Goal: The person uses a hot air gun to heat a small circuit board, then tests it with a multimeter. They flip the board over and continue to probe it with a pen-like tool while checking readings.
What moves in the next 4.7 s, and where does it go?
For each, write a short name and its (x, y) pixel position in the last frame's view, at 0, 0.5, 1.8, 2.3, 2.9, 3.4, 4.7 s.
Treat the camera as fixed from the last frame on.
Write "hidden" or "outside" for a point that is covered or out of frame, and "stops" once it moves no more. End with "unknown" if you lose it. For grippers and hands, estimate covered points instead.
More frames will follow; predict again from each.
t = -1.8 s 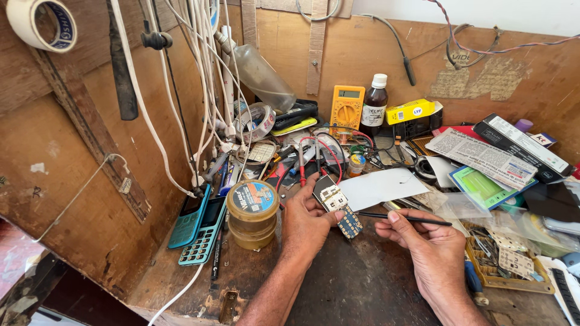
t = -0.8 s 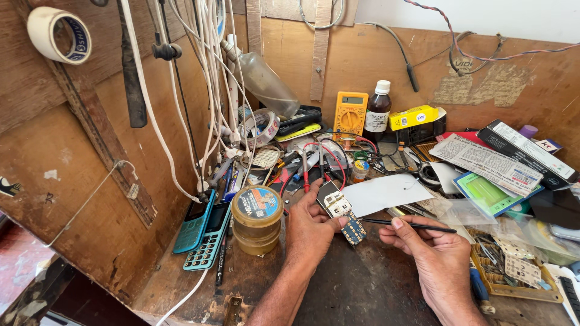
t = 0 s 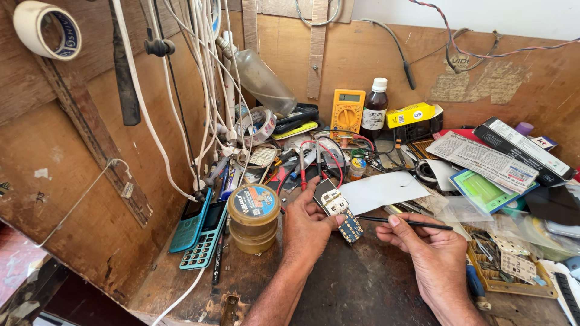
black pen-like tweezers: (405, 223) hidden (417, 219) (409, 224) (406, 224) stops

